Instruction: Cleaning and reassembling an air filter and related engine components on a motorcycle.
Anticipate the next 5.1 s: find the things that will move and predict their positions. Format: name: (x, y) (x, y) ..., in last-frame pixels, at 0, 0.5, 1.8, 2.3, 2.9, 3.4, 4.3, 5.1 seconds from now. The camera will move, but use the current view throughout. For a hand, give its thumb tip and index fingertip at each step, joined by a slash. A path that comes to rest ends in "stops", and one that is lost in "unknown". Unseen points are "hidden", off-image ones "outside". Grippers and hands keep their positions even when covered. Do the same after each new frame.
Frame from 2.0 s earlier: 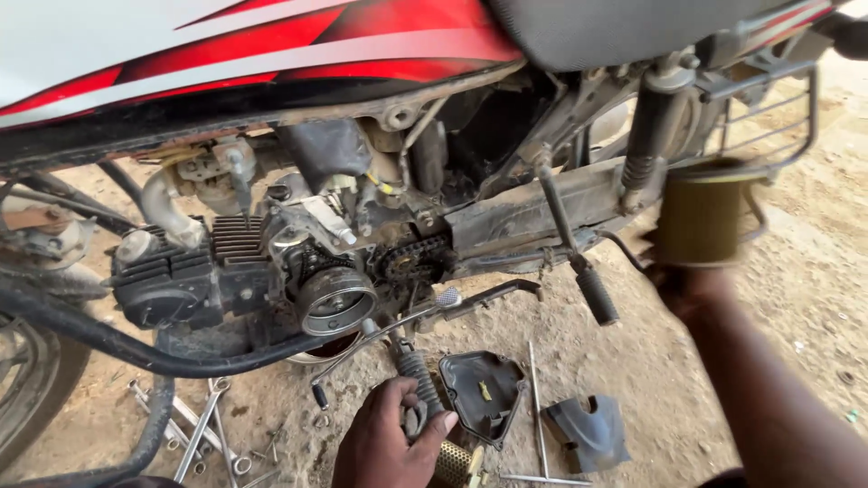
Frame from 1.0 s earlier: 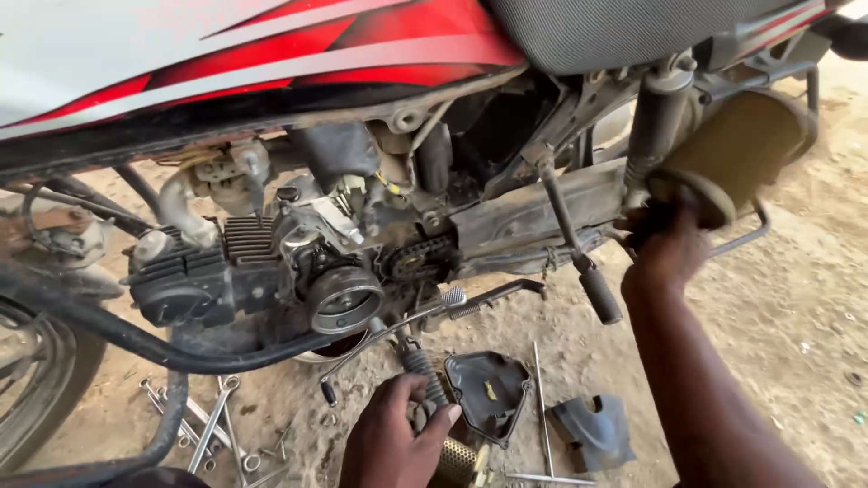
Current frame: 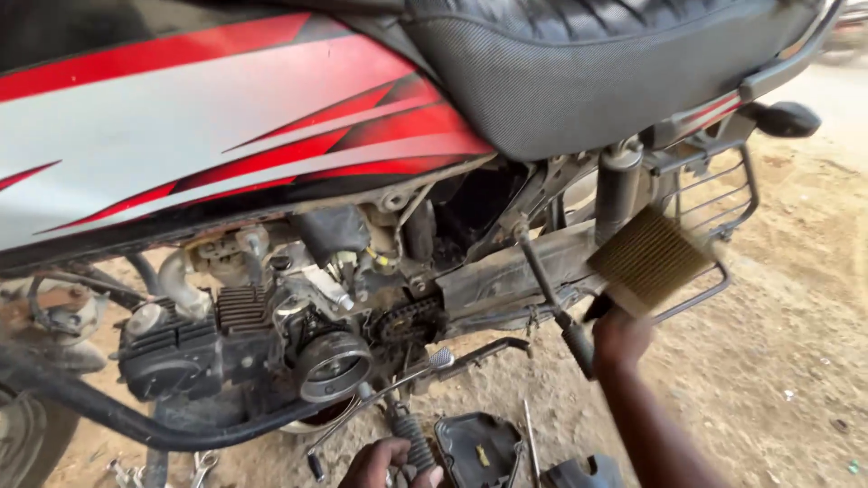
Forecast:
pleated cylindrical air filter: (650, 259) (629, 262) (624, 262) (640, 274) stops
perforated brass filter core: outside outside outside outside outside (545, 457) (366, 428) (375, 445)
dirty gray rag: (399, 476) (404, 478) (405, 476) (578, 335) (636, 293) (615, 292) (494, 417) (476, 396)
left hand: (432, 466)/(404, 442) (433, 470)/(409, 444) (398, 404)/(399, 422) outside/(524, 487) outside/(456, 475) outside/(520, 480) outside/(479, 437) (443, 477)/(426, 399)
right hand: (614, 289)/(589, 310) (669, 251)/(675, 270) (585, 265)/(601, 238) (572, 277)/(562, 283) (648, 264)/(635, 249) (649, 246)/(628, 244) (488, 423)/(459, 405) (495, 428)/(481, 387)

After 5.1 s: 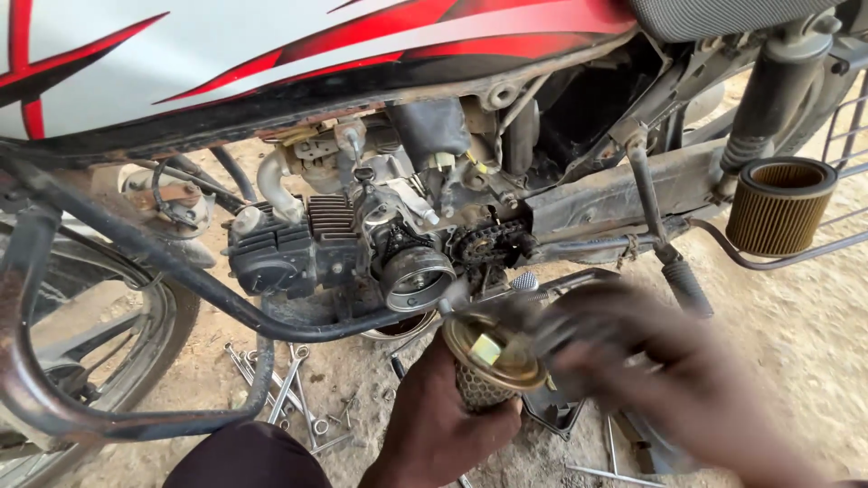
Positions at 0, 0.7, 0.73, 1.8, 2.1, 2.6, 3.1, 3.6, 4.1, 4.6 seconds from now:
perforated brass filter core: (488, 363) (449, 361) (449, 358) (461, 374) (468, 372) (476, 377) (484, 384) (473, 372) (466, 366) (474, 389)
dirty gray rag: (556, 332) (524, 404) (532, 413) (537, 389) (546, 383) (543, 385) (545, 394) (536, 404) (669, 448) (554, 388)
left hand: (513, 409)/(496, 331) (486, 405)/(468, 316) (485, 403)/(469, 319) (474, 434)/(485, 344) (494, 423)/(490, 347) (499, 445)/(516, 377) (502, 446)/(512, 375) (510, 429)/(508, 357) (490, 417)/(481, 342) (513, 420)/(488, 347)
right hand: (577, 367)/(562, 324) (539, 434)/(509, 399) (568, 395)/(539, 364) (533, 412)/(509, 340) (516, 413)/(495, 353) (553, 442)/(488, 369) (551, 447)/(484, 351) (559, 467)/(488, 393) (626, 405)/(572, 328) (545, 375)/(518, 325)

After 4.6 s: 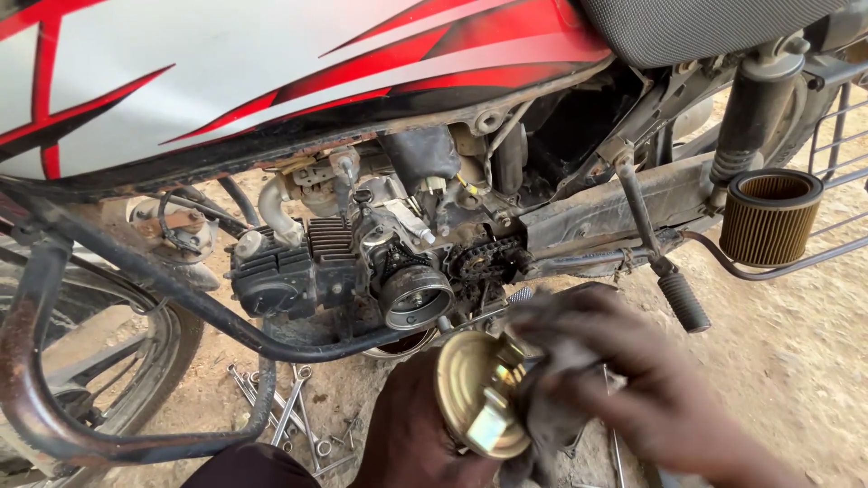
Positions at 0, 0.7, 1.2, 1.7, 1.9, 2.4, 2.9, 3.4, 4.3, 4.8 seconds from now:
perforated brass filter core: (477, 396) (478, 396) (468, 379) (540, 436) (529, 435) (442, 363) (407, 351) (422, 355) (430, 339) (427, 350)
dirty gray rag: (556, 393) (557, 409) (517, 392) (550, 338) (492, 364) (571, 307) (459, 378) (472, 363) (508, 333) (518, 354)
left hand: (517, 426)/(491, 354) (516, 410)/(492, 354) (516, 407)/(478, 332) (539, 465)/(538, 392) (536, 470)/(537, 379) (424, 339)/(441, 333) (414, 331)/(434, 338) (419, 336)/(439, 346) (428, 341)/(447, 343) (431, 364)/(438, 335)
right hand: (547, 381)/(519, 332) (557, 397)/(551, 386) (528, 441)/(492, 396) (575, 382)/(558, 372) (544, 377)/(517, 360) (624, 260)/(603, 249) (494, 403)/(471, 377) (484, 406)/(480, 381) (508, 393)/(512, 347) (508, 382)/(529, 342)

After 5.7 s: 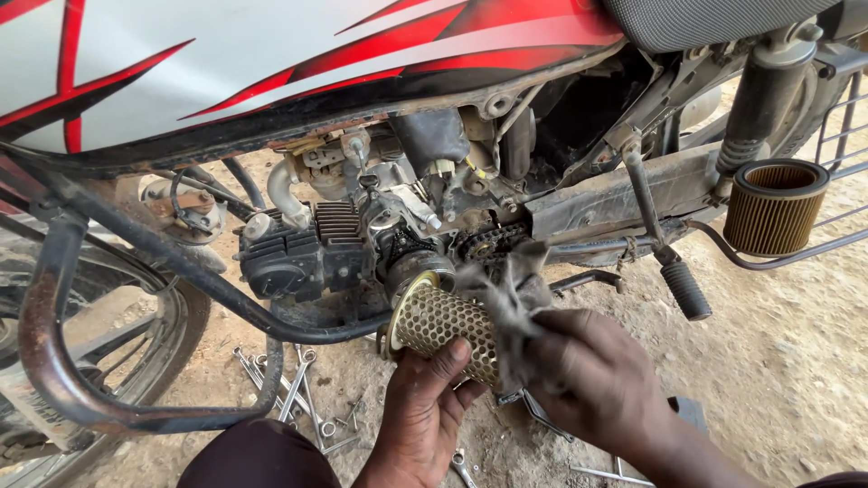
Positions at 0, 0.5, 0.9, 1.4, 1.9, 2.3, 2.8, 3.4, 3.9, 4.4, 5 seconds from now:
perforated brass filter core: (448, 329) (435, 331) (478, 377) (422, 343) (432, 326) (427, 338) (413, 339) (418, 337) (419, 341) (430, 346) (428, 348)
dirty gray rag: (513, 305) (585, 319) (506, 361) (538, 442) (524, 433) (533, 450) (539, 446) (536, 455) (538, 452) (537, 457) (540, 462)
left hand: (456, 345)/(456, 329) (435, 343)/(428, 326) (449, 346)/(475, 319) (388, 310)/(413, 308) (407, 324)/(433, 306) (402, 342)/(454, 309) (402, 339)/(420, 312) (421, 346)/(415, 308) (425, 346)/(422, 307) (440, 349)/(435, 311) (433, 344)/(434, 305)
right hand: (521, 375)/(522, 356) (592, 349)/(588, 295) (510, 383)/(499, 346) (543, 442)/(510, 434) (474, 417)/(487, 326) (497, 390)/(473, 385) (499, 399)/(494, 358) (498, 406)/(499, 385) (503, 400)/(500, 378) (500, 404)/(496, 382) (508, 408)/(492, 380)

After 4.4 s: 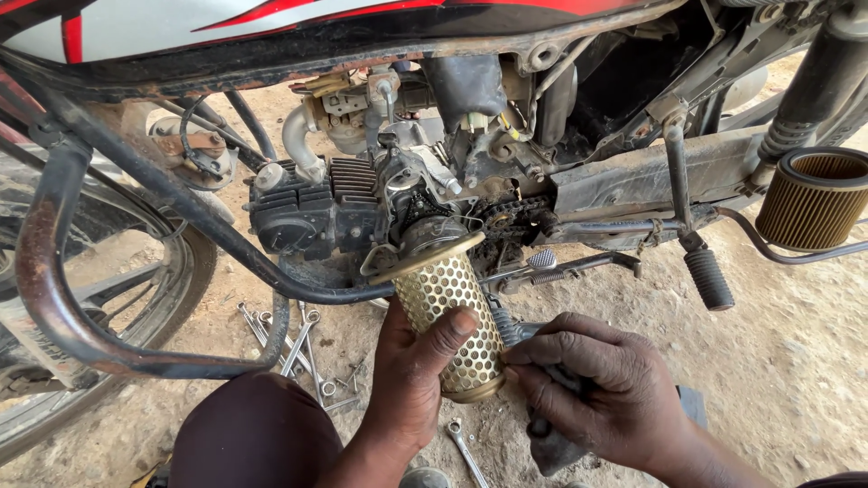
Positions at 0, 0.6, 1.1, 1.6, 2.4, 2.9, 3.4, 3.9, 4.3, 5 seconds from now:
right hand: (519, 380)/(518, 357) (527, 385)/(513, 354) (527, 392)/(519, 371) (524, 373)/(526, 359) (509, 390)/(511, 370) (503, 390)/(510, 373) (524, 357)/(519, 353) (506, 383)/(513, 369) (513, 379)/(514, 368) (512, 371)/(507, 368)

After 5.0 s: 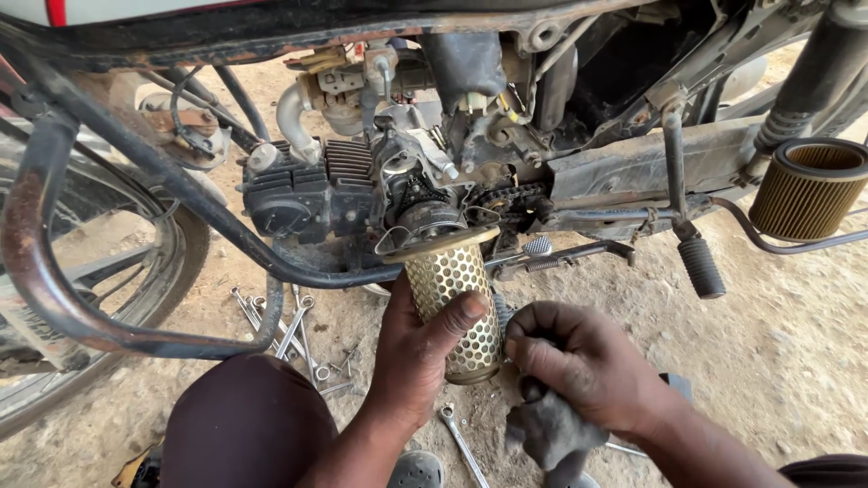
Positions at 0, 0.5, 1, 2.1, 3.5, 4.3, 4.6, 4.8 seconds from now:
dirty gray rag: (552, 426) (535, 434) (527, 428) (539, 426) (548, 417) (541, 421) (547, 414) (551, 411)
left hand: (470, 297)/(458, 258) (469, 297)/(459, 258) (465, 294)/(454, 255) (455, 285)/(453, 255) (457, 281)/(461, 263) (462, 282)/(462, 263) (461, 281)/(462, 264) (442, 275)/(451, 259)
right hand: (514, 358)/(510, 355) (506, 366)/(507, 357) (502, 371)/(507, 353) (507, 362)/(509, 344) (509, 355)/(510, 338) (507, 360)/(513, 345) (509, 344)/(515, 337) (517, 341)/(512, 327)

